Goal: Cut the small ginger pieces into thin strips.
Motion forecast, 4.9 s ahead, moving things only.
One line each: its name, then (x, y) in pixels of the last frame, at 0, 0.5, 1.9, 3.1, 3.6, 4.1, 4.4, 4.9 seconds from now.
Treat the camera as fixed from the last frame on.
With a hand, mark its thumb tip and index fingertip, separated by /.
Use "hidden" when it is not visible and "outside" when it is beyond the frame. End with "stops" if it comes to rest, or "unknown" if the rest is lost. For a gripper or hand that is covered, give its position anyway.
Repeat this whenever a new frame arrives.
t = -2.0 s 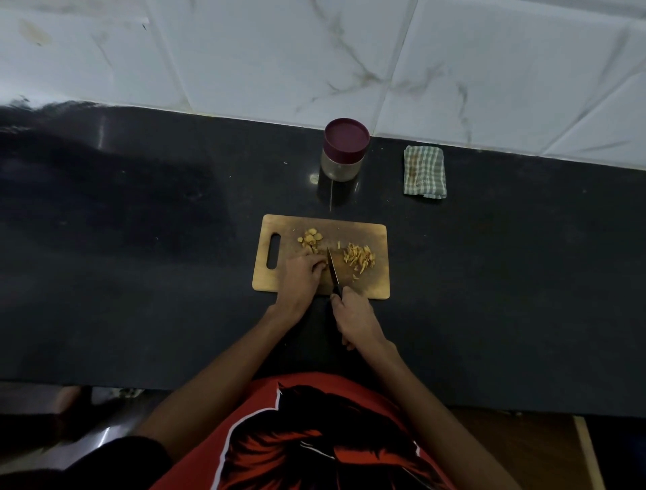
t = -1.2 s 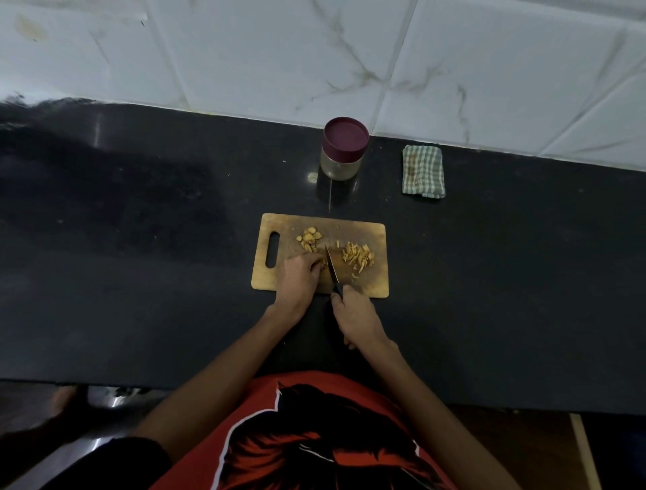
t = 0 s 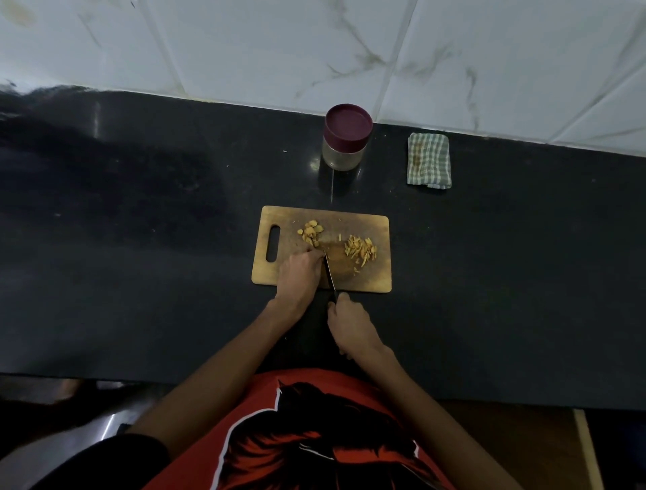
black-handled kitchen knife: (331, 280) (351, 271) (354, 266) stops
small ginger slice: hidden hidden hidden hidden (300, 241) (308, 238) (327, 248) (328, 256)
left hand: (317, 257)/(321, 262) (330, 254)/(337, 238) (322, 260)/(324, 245) (305, 241)/(303, 228) (300, 238)/(303, 234) (305, 237)/(307, 232) (323, 244)/(328, 237) (301, 245)/(308, 234)
right hand: (328, 302)/(333, 309) (348, 290)/(348, 302) (351, 284)/(351, 295) (346, 281)/(348, 290) stops

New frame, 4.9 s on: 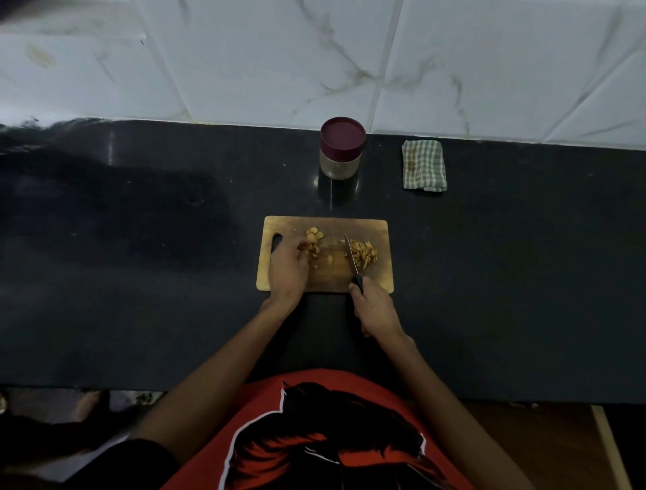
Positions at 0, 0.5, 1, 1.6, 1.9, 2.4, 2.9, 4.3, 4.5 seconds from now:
black-handled kitchen knife: (355, 266) (355, 265) (354, 265) (355, 266) (355, 265) (353, 264) (354, 264) (335, 266) (334, 266)
left hand: (302, 250)/(309, 240) (307, 256)/(309, 251) (309, 256)/(309, 253) (317, 247)/(318, 249) (326, 254)/(328, 250) (327, 255)/(328, 255) stops
right hand: (350, 282)/(352, 291) (351, 282)/(352, 292) (350, 283)/(352, 292) (350, 283)/(353, 293) (350, 283)/(352, 292) (350, 283)/(352, 292) (351, 283)/(353, 293) (333, 286)/(336, 290) (334, 290)/(337, 293)

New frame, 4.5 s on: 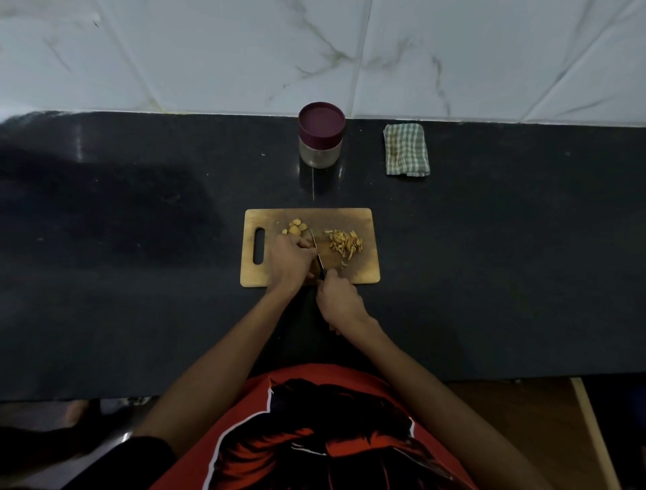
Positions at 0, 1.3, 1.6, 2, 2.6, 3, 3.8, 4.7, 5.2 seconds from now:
black-handled kitchen knife: (319, 259) (327, 261) (320, 260) (318, 260) (335, 268) (331, 265) (346, 255) (335, 252) (335, 252)
left hand: (315, 247)/(316, 249) (310, 247)/(312, 248) (311, 247)/(312, 247) (310, 246)/(314, 248) (311, 247)/(313, 249) (303, 244)/(306, 239) (300, 246)/(304, 238) (300, 245)/(295, 239) (293, 232)/(291, 221)
right hand: (320, 283)/(323, 285) (325, 277)/(327, 289) (318, 278)/(321, 290) (317, 282)/(320, 290) (332, 288)/(337, 297) (328, 284)/(331, 294) (345, 273)/(348, 277) (335, 269)/(336, 275) (336, 269)/(336, 274)

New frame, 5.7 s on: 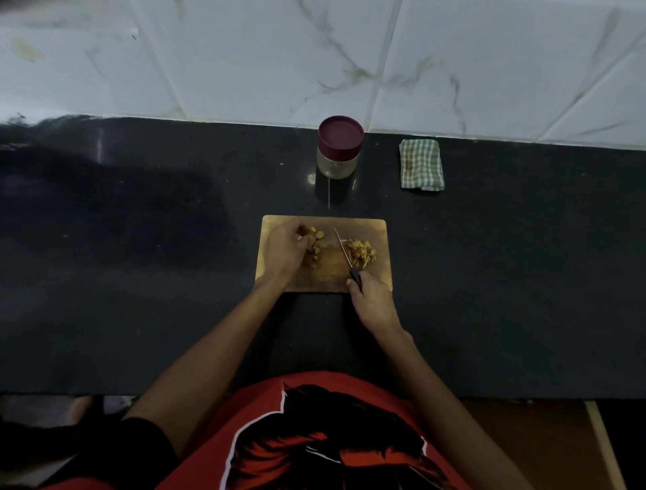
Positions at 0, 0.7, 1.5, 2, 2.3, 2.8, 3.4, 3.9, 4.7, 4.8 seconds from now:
small ginger slice: (308, 235) (330, 256) stops
left hand: (309, 234)/(310, 229) (322, 240)/(327, 236) (326, 242)/(327, 239) (328, 250)/(330, 250) (328, 250)/(329, 250) (325, 250)/(330, 242) (328, 257)/(332, 252) (327, 259)/(335, 256) stops
right hand: (351, 277)/(350, 282) (351, 278)/(352, 283) (350, 277)/(351, 283) (351, 278)/(351, 282) (351, 278)/(351, 282) (351, 278)/(351, 282) (342, 280)/(346, 287) (337, 277)/(343, 284) (346, 291)/(351, 297) (344, 287)/(350, 293)

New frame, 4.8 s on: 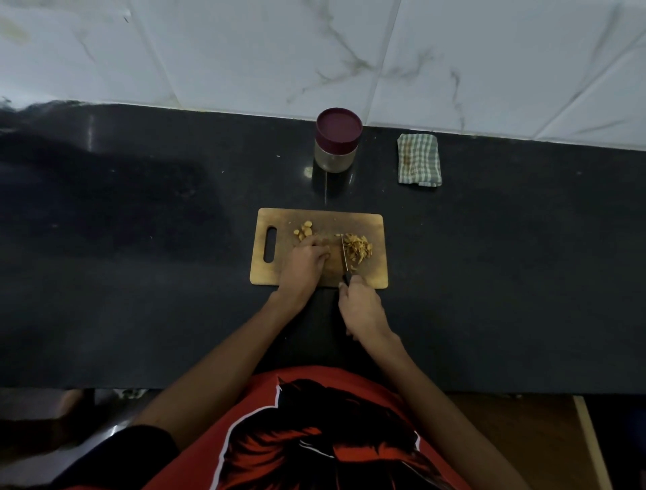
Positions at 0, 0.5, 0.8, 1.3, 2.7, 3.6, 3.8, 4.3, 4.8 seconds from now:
black-handled kitchen knife: (345, 263) (333, 257) (333, 264) (342, 265) (342, 267) (349, 264) (353, 267) (359, 262) (333, 260)
left hand: (323, 255)/(326, 253) (320, 253)/(328, 249) (322, 251)/(329, 247) (321, 252)/(325, 249) (319, 253)/(323, 253) (327, 248)/(337, 229) (325, 250)/(341, 233) (320, 243)/(329, 230) (318, 253)/(320, 244)
right hand: (340, 282)/(345, 288) (330, 276)/(335, 282) (332, 284)/(336, 289) (338, 286)/(341, 295) (339, 288)/(345, 295) (350, 280)/(355, 283) (356, 280)/(362, 281) (360, 279)/(362, 281) (332, 278)/(338, 283)

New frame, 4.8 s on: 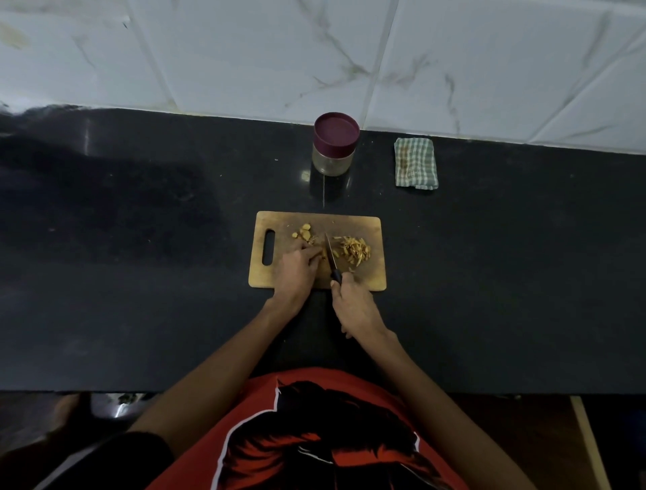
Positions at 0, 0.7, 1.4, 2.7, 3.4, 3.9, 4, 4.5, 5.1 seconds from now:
left hand: (317, 255)/(319, 247) (317, 257)/(321, 256) (311, 261)/(317, 249) (312, 260)/(321, 252) (298, 252)/(303, 242) (290, 251)/(296, 244) (290, 248)/(294, 241) (305, 246)/(306, 240) (303, 243)/(302, 235)
right hand: (331, 280)/(337, 284) (328, 285)/(333, 287) (332, 283)/(337, 292) (339, 290)/(342, 299) stops

